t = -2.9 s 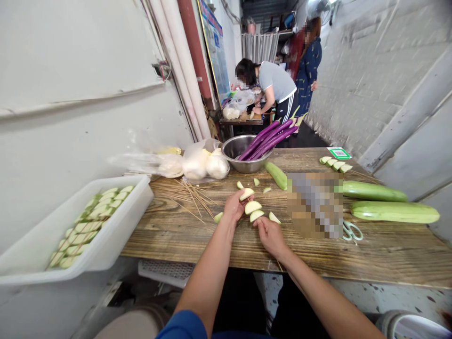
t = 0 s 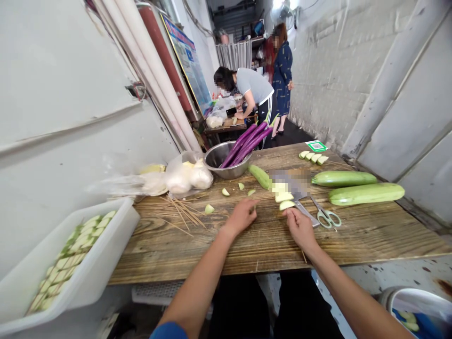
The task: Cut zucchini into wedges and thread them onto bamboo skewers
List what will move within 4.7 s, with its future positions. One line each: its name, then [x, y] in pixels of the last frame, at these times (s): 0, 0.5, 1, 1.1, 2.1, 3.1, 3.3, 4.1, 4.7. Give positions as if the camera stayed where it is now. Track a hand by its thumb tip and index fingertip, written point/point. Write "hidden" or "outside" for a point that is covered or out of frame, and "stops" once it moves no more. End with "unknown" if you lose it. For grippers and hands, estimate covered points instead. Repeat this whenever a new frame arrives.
bamboo skewer with zucchini wedges: [285, 199] [279, 201] [278, 201] [278, 201] [277, 203] [254, 211] stops
large zucchini wedge: [280, 188] [273, 191] [272, 192] [272, 192] [272, 193] [247, 202] stops
small pale zucchini wedge: hidden [232, 202] [223, 205] [222, 204] hidden [221, 200] stops
left hand: [255, 212]/[262, 205] [232, 198]/[232, 192] [220, 194]/[228, 194] [216, 194]/[220, 194] [244, 185]/[245, 183] [236, 194]/[237, 191] stops
right hand: [287, 211]/[283, 215] [283, 213]/[280, 218] [282, 213]/[280, 219] [282, 213]/[280, 219] [283, 215]/[279, 220] [262, 224]/[261, 231] stops

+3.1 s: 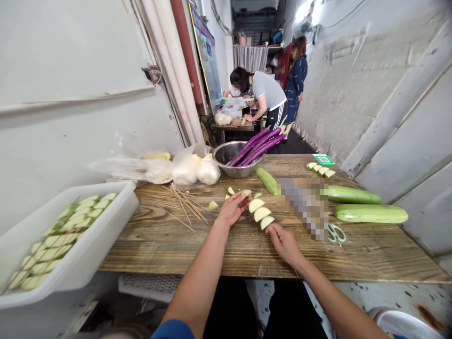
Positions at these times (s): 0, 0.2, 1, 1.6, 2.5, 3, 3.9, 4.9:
bamboo skewer with zucchini wedges: [263, 215] [262, 215] [261, 215] [262, 215] [262, 215] [263, 212] [264, 210] [118, 221]
large zucchini wedge: [256, 204] [256, 205] [255, 205] [255, 206] [257, 205] [258, 203] [260, 202] [108, 211]
small green zucchini wedge: [246, 193] [248, 194] [248, 194] [249, 194] [252, 196] [255, 195] [257, 194] [105, 194]
left hand: [246, 195]/[246, 192] [245, 194]/[247, 194] [245, 195]/[249, 194] [246, 196]/[249, 193] [250, 198]/[253, 195] [250, 194]/[255, 193] [251, 191]/[259, 191] [112, 222]/[120, 207]

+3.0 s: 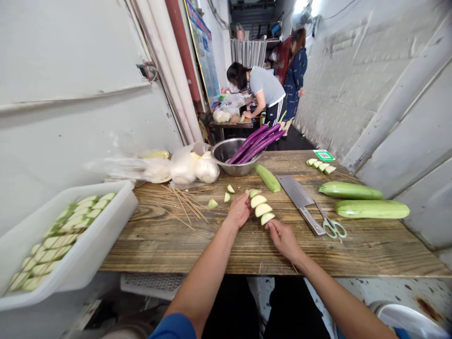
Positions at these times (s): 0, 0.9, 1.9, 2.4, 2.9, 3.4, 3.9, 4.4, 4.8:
bamboo skewer with zucchini wedges: [263, 210] [264, 208] [114, 222] [231, 224] [242, 221] [249, 222] [251, 222] [242, 229] [247, 232]
large zucchini wedge: [258, 201] [260, 199] [103, 212] [224, 209] [236, 205] [244, 206] [248, 207] [234, 216] [240, 216]
small green zucchini wedge: [254, 193] [256, 192] [90, 198] [217, 193] [232, 189] [240, 194] [245, 194] [228, 203] [235, 203]
left hand: [249, 191]/[255, 190] [250, 188]/[258, 189] [108, 223]/[116, 207] [225, 238]/[229, 219] [245, 235]/[252, 230] [252, 235]/[259, 232] [256, 236]/[260, 235] [243, 224]/[249, 220] [250, 228]/[257, 227]

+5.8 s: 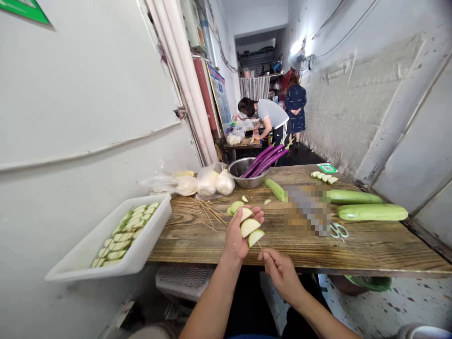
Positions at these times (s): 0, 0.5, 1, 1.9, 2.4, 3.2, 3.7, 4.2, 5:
bamboo skewer with zucchini wedges: [249, 226] [250, 229] [249, 232] [248, 235] [249, 229] [164, 214] [130, 218] [134, 219] hidden
large zucchini wedge: [244, 215] [246, 218] [242, 223] [243, 226] [243, 220] [162, 205] hidden hidden hidden
small green zucchini wedge: [237, 207] [238, 210] [236, 213] [239, 216] [238, 211] [160, 197] hidden hidden hidden
small zucchini chunk: [230, 212] [230, 212] [230, 212] [230, 212] [230, 212] [230, 212] [230, 212] [230, 212] [239, 202]
left hand: [240, 208]/[249, 207] [243, 212]/[250, 211] [229, 210]/[237, 206] [237, 210]/[242, 211] [228, 212]/[242, 210] [164, 218]/[165, 214] [134, 214]/[135, 214] [141, 204]/[134, 208] [240, 203]/[241, 199]
right hand: [264, 254]/[260, 262] [264, 258]/[260, 267] [266, 260]/[263, 269] [263, 264]/[260, 273] [264, 257]/[260, 264] unknown

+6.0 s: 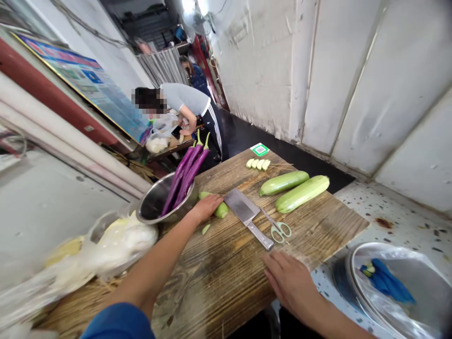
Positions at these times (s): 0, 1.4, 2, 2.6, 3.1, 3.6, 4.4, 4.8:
halved zucchini: [215, 204] [216, 262] [209, 269] [202, 273] [202, 275] [201, 276] [205, 275] [205, 277]
steel cleaver: [244, 210] [242, 232] [232, 252] [230, 255] [231, 256] [232, 257] [232, 253] [229, 256]
left hand: [215, 208]/[224, 201] [216, 274]/[213, 249] [218, 262]/[228, 256] [217, 259]/[226, 258] [217, 261]/[227, 260] [216, 262]/[228, 257] [212, 262]/[225, 255] [212, 263]/[224, 259]
right hand: [268, 273]/[260, 261] [259, 264]/[260, 260] [263, 282]/[253, 269] [254, 289]/[248, 281] [255, 291]/[248, 285] [254, 290]/[251, 287] [257, 284]/[252, 281] [251, 289]/[248, 288]

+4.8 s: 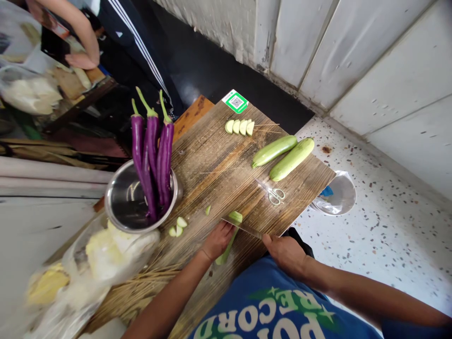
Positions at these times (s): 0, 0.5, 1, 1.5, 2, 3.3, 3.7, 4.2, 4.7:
left hand: [230, 234]/[237, 227] [229, 236]/[237, 225] [228, 237]/[236, 226] [227, 237]/[236, 228] [228, 238]/[236, 226] [226, 242]/[234, 231] stops

